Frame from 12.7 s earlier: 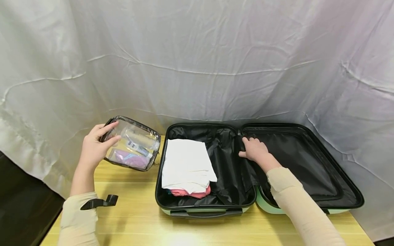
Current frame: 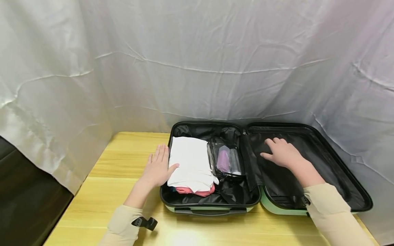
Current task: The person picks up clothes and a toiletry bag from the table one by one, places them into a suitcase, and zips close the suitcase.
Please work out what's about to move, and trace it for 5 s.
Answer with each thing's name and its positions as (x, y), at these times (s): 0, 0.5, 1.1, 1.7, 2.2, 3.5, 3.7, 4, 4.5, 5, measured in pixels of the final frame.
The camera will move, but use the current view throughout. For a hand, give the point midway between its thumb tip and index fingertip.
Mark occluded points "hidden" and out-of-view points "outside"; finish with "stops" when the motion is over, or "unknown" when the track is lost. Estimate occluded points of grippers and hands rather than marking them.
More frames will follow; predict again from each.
mint green hard-shell suitcase: (265, 168) (265, 168) (265, 168) (265, 168) (265, 168) (266, 165) (266, 164) (267, 162) (267, 159) (267, 156)
right hand: (264, 150) (291, 154) (328, 173) (353, 205) (365, 211) (361, 197) (368, 194) (374, 186) (375, 172) (370, 163)

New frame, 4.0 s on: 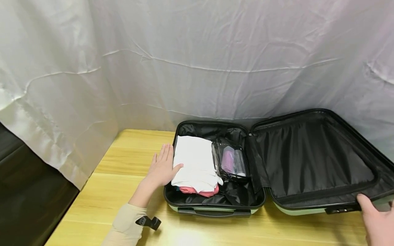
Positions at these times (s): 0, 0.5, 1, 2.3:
mint green hard-shell suitcase: (273, 164) (273, 161) (273, 158) (260, 152)
right hand: (387, 193) (388, 178) (384, 169) (311, 153)

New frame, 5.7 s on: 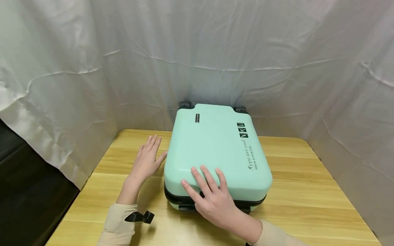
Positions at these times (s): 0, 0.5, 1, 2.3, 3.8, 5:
left hand: (165, 144) (167, 143) (184, 156) (213, 192) (214, 189) (214, 188)
right hand: (193, 189) (194, 192) (224, 175) (271, 168) (269, 177) (272, 193)

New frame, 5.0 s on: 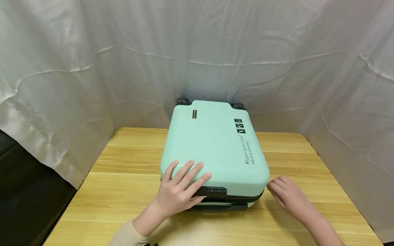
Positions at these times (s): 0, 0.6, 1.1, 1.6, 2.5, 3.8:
right hand: (269, 189) (268, 188) (268, 192) (267, 201) (259, 208) (254, 212)

